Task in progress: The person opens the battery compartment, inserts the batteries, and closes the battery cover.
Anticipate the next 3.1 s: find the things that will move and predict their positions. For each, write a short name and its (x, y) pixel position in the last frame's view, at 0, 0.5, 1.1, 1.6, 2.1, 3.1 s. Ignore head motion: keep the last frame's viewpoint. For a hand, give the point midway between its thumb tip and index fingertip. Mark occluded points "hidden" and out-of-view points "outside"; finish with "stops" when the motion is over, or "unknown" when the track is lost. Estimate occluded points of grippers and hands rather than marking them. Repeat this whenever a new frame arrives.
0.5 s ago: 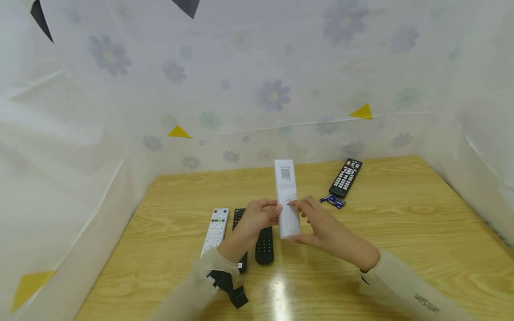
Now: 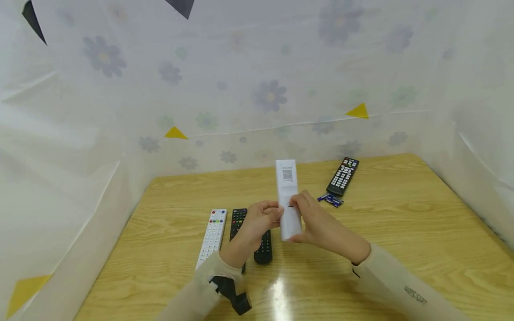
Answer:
white remote with QR code on its back: (288, 200) (287, 198) (286, 198) (283, 195) (283, 195) (275, 195)
white battery cover: (292, 221) (290, 220) (289, 220) (287, 217) (288, 215) (305, 226)
left hand: (285, 207) (285, 207) (284, 206) (282, 204) (282, 204) (272, 203)
right hand: (292, 224) (291, 223) (290, 223) (288, 220) (286, 210) (307, 223)

